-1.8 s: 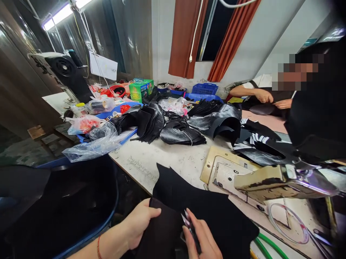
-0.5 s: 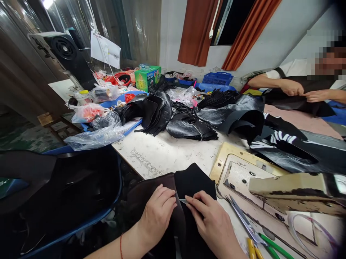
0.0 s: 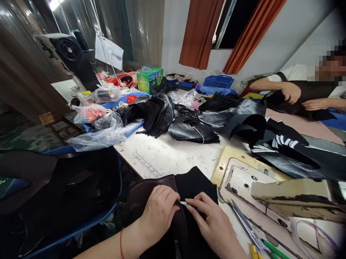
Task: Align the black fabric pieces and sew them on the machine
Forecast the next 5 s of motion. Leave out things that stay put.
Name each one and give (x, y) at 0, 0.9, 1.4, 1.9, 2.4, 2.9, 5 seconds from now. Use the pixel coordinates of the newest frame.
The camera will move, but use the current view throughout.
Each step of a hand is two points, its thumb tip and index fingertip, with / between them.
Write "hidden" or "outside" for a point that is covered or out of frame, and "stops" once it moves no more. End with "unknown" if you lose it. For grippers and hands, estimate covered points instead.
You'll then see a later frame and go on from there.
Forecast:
black fabric and leather piece: (176, 210) (178, 205) (176, 206) (176, 209) (174, 206) (175, 210) (255, 189)
small metal thread snips: (185, 204) (188, 208) (188, 208) (185, 208) (185, 207) (194, 208) hidden
left hand: (174, 202)/(181, 200) (178, 201)/(177, 208) (177, 202)/(178, 208) (180, 199)/(180, 203) (169, 209)/(181, 205) (171, 210)/(183, 205) (219, 182)/(236, 173)
right hand: (189, 203)/(185, 203) (194, 208)/(187, 211) (193, 207)/(187, 210) (193, 208)/(188, 213) (192, 207)/(187, 211) (207, 212)/(200, 206) outside

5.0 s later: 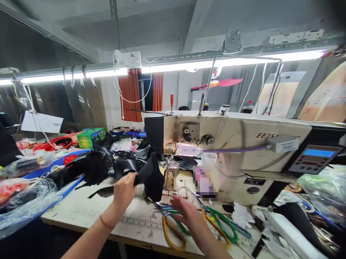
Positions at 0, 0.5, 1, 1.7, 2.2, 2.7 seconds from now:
black fabric and leather piece: (145, 178) (143, 207) (148, 190) (165, 172) (163, 168) (173, 174)
left hand: (130, 184)/(137, 176) (132, 219)/(143, 211) (130, 195)/(143, 187) (166, 176)/(169, 178) (162, 172)/(164, 174) (171, 169)/(174, 171)
right hand: (181, 193)/(171, 196) (150, 173)/(150, 177) (163, 164)/(165, 175) (182, 164)/(181, 169) unknown

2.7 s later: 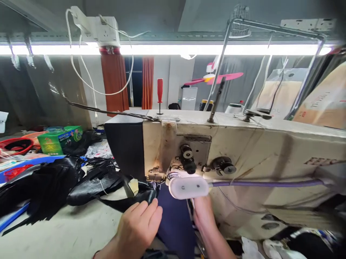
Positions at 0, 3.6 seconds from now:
black fabric and leather piece: (159, 209) (138, 190)
left hand: (156, 210)/(160, 210) (152, 191)/(148, 188)
right hand: (190, 182)/(191, 179) (182, 242)/(173, 236)

